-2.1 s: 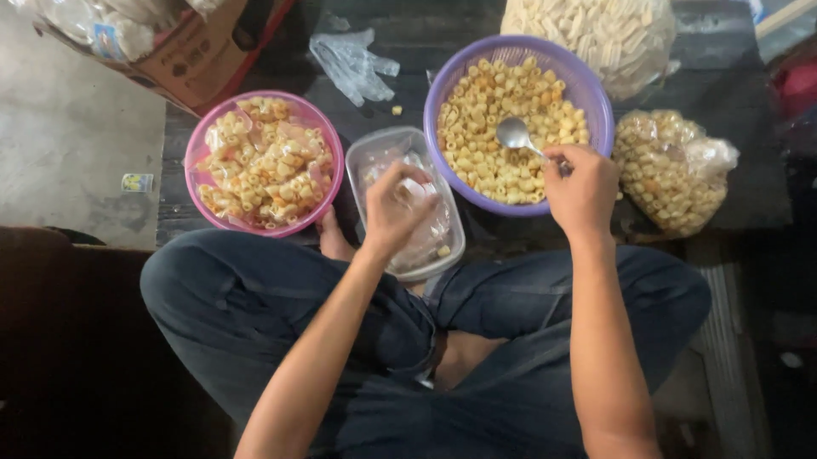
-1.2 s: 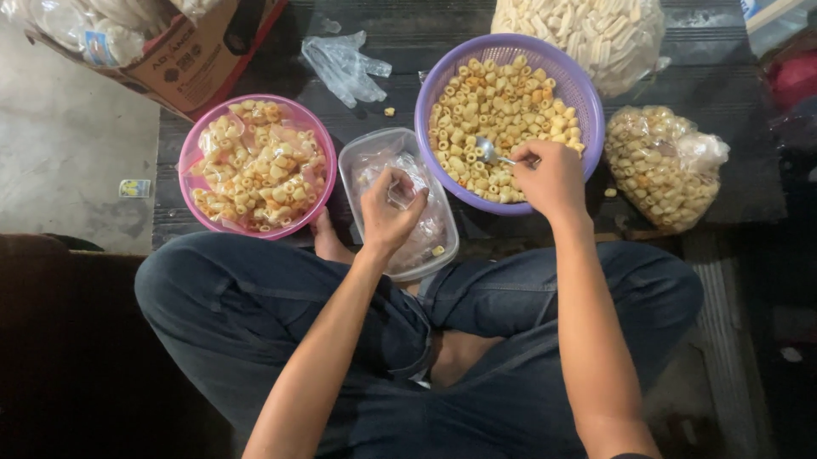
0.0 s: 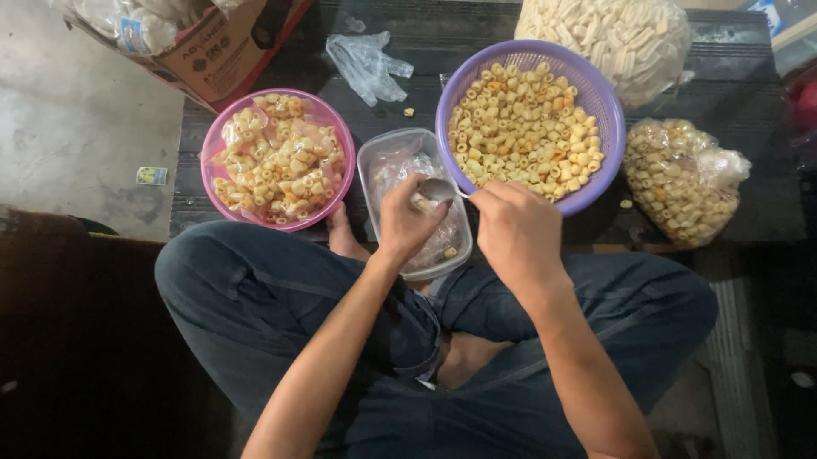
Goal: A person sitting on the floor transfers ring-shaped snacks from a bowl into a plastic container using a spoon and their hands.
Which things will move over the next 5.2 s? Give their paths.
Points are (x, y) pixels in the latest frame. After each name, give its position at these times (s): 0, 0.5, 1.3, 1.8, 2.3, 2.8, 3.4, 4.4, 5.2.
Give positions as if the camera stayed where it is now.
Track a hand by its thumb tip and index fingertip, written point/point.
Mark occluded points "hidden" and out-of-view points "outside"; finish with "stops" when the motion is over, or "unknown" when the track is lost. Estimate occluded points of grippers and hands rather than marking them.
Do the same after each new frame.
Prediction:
metal spoon: (457, 194) (539, 161) (534, 179) (521, 178) (516, 179) (493, 168) (537, 173) (518, 165) (526, 164)
small clear plastic snack bag: (425, 203) (421, 199) (425, 196) (426, 198) (424, 201) (424, 203) (428, 191) (409, 181) (422, 188)
left hand: (452, 203)/(438, 186) (451, 198)/(437, 183) (448, 195)/(437, 180) (446, 196)/(436, 186) (448, 202)/(434, 192) (454, 199)/(439, 187) (452, 191)/(439, 178) (428, 182)/(417, 170) (438, 195)/(428, 184)
right hand: (487, 205)/(473, 206) (555, 174)/(552, 169) (546, 180)/(537, 186) (531, 184)/(527, 178) (535, 185)/(529, 178) (522, 185)/(508, 176) (554, 185)/(547, 176) (527, 171)/(522, 166) (534, 170)/(530, 166)

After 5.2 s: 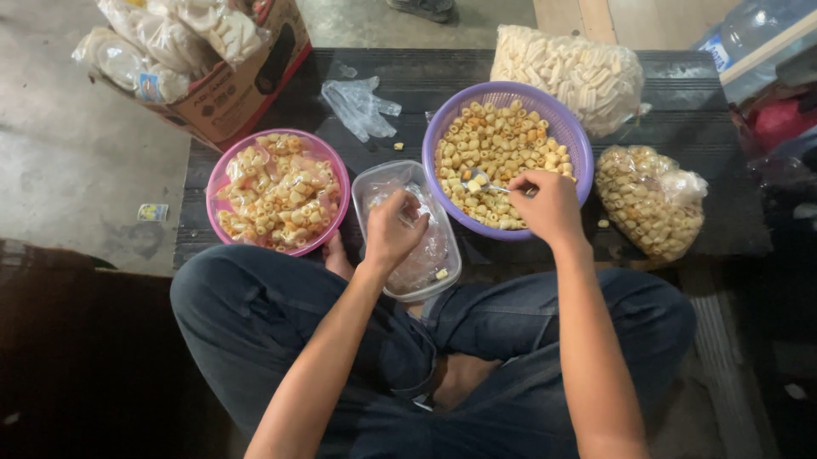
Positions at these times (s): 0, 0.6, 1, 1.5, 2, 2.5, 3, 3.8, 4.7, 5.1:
metal spoon: (499, 187) (437, 231) (436, 222) (498, 180) (517, 190) (522, 191) (499, 200) stops
small clear plastic snack bag: (411, 213) (420, 233) (419, 229) (409, 217) (407, 216) (410, 221) (418, 224) (426, 228) (409, 221) (407, 218)
left hand: (426, 218)/(416, 209) (435, 237)/(436, 214) (431, 236)/(425, 202) (427, 217)/(418, 200) (428, 216)/(416, 198) (428, 226)/(416, 202) (443, 233)/(421, 197) (444, 242)/(431, 212) (437, 217)/(415, 202) (430, 218)/(416, 206)
right hand: (510, 193)/(507, 190) (454, 228)/(452, 235) (468, 229)/(458, 233) (521, 190)/(519, 185) (536, 199)/(532, 194) (541, 199)/(535, 194) (473, 205)/(471, 202) (431, 223)/(440, 226) (504, 183)/(505, 181) (518, 188)/(519, 189)

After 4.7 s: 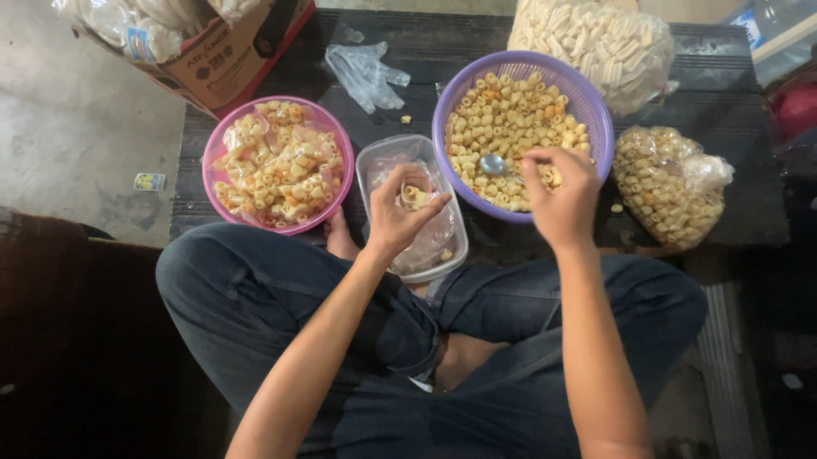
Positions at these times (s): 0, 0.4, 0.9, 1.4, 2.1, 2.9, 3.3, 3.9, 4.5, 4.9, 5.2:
metal spoon: (518, 175) (518, 175) (512, 174) (502, 162) (486, 159) (517, 166) (511, 172) (496, 174) (493, 167) (503, 169) (494, 171)
right hand: (521, 160)/(522, 158) (534, 166)/(536, 167) (526, 181)/(518, 176) (512, 174)/(506, 165) (512, 172)/(502, 164) (528, 177)/(527, 170) (524, 181)/(520, 174) (508, 182)/(505, 178) (519, 177)/(505, 171) (524, 175)/(521, 177) (511, 181)/(503, 175)

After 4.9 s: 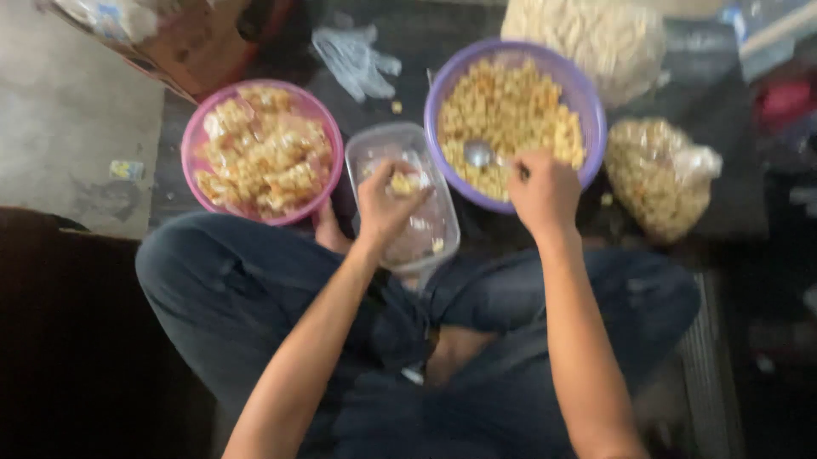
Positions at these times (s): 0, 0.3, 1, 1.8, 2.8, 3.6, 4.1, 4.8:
metal spoon: (499, 162) (490, 164) (474, 172) (505, 166) (511, 172) stops
small clear plastic snack bag: (405, 185) (413, 186) (419, 188) (416, 194) (412, 203) (422, 210) (428, 213) (428, 220)
left hand: (428, 188)/(413, 168) (443, 191)/(423, 167) (446, 193)/(423, 174) (448, 197)/(432, 174) (431, 211)/(419, 180) (447, 221)/(439, 193) (455, 220)/(442, 195) (440, 206)/(433, 198)
right hand: (519, 169)/(516, 171) (506, 175)/(498, 169) (494, 181)/(482, 175) (520, 179)/(515, 171) (400, 218)/(414, 210) (439, 206)/(437, 199) (442, 201)/(436, 196) (445, 200)/(446, 202)

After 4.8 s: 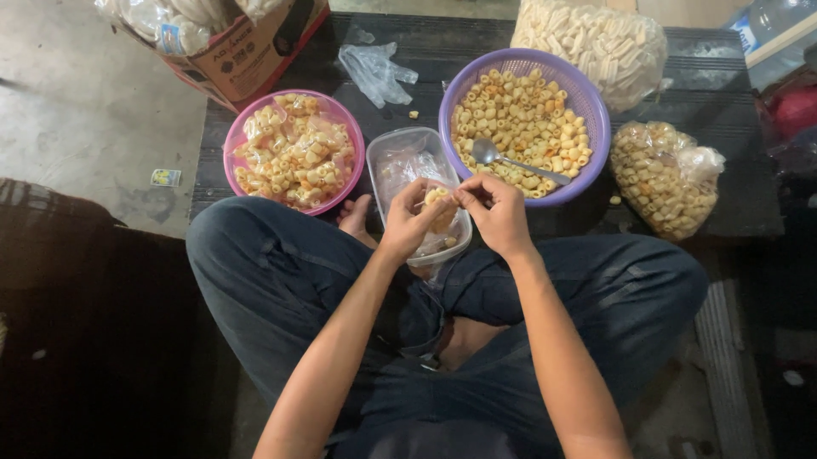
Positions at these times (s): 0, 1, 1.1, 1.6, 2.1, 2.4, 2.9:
small clear plastic snack bag: (439, 208) (437, 224) stops
right hand: (455, 189)/(455, 190) (459, 206)/(465, 191) (461, 207)/(467, 190) (457, 212)/(464, 197) (461, 213)/(467, 199) stops

